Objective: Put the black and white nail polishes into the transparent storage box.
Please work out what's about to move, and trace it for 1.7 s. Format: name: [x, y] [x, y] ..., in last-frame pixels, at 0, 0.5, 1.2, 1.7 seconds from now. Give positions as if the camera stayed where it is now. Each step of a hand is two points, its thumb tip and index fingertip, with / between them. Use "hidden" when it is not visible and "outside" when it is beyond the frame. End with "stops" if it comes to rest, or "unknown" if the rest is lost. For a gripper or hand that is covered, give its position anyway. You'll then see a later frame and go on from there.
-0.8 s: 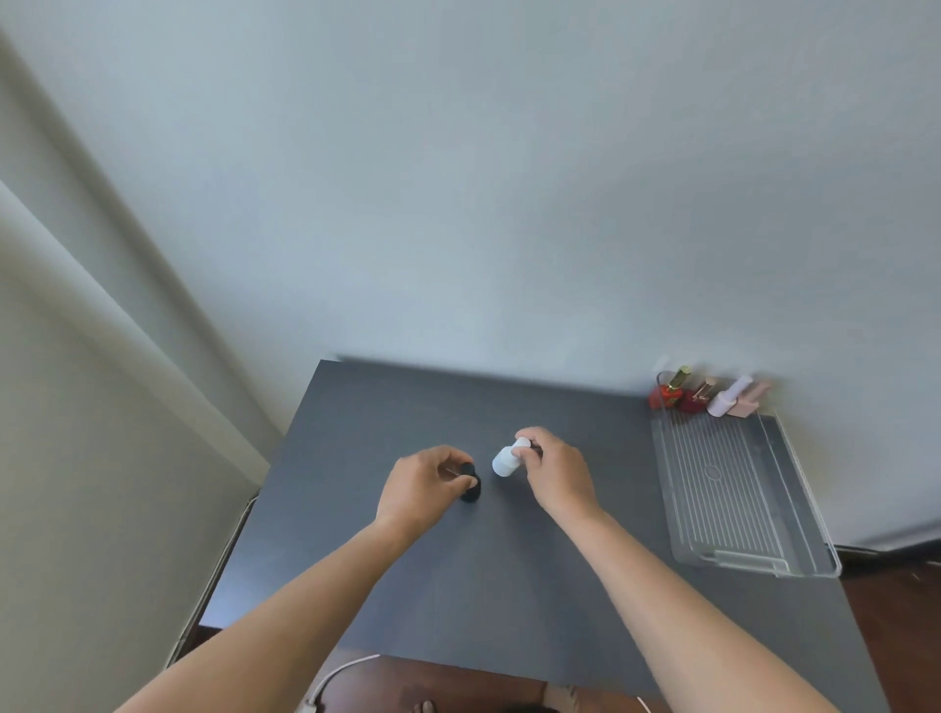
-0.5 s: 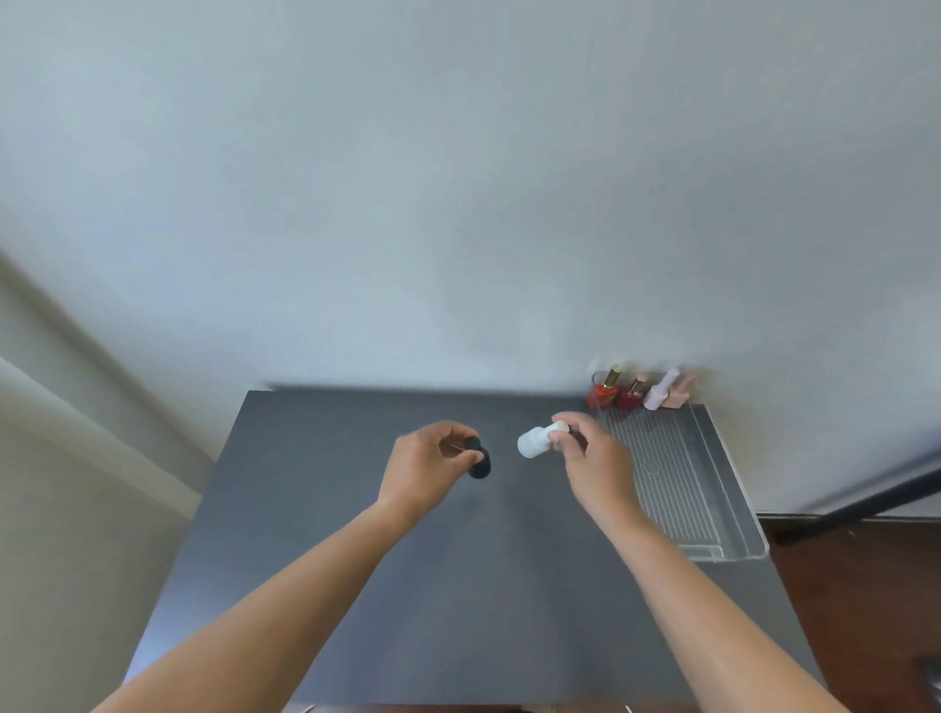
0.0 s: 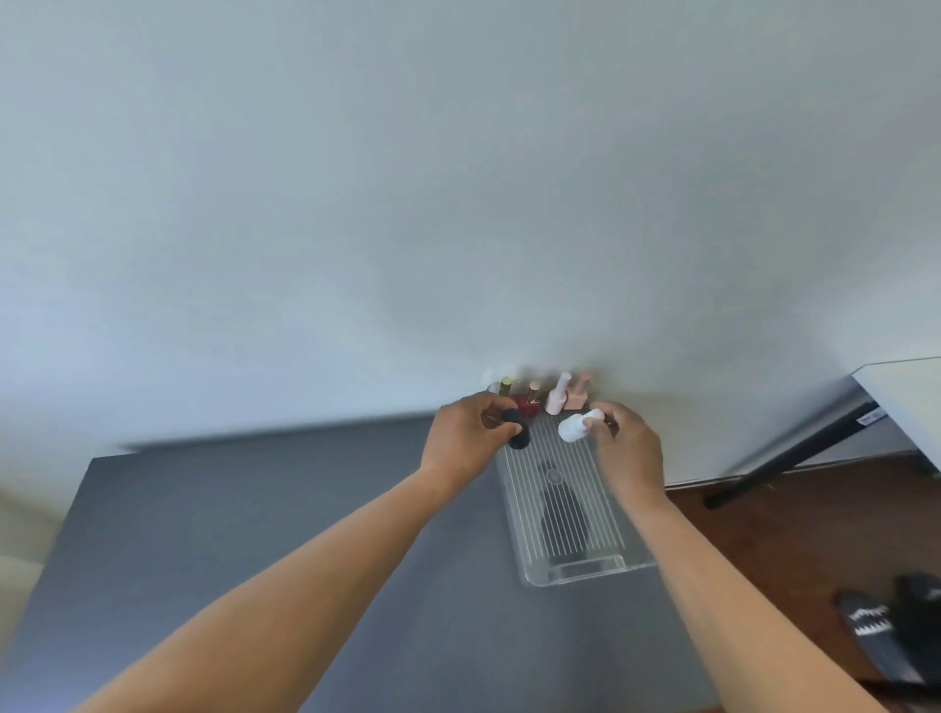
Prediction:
black nail polish bottle: [516, 429] [567, 410] [569, 407] [574, 415]
white nail polish bottle: [578, 426] [595, 412] stops
left hand: [514, 429]/[517, 415] [568, 413]/[571, 402] [573, 411]/[571, 399] [557, 408]/[562, 400]
right hand: [594, 421]/[590, 409] [605, 406]/[597, 396] [598, 403]/[591, 393] [603, 405]/[595, 386]

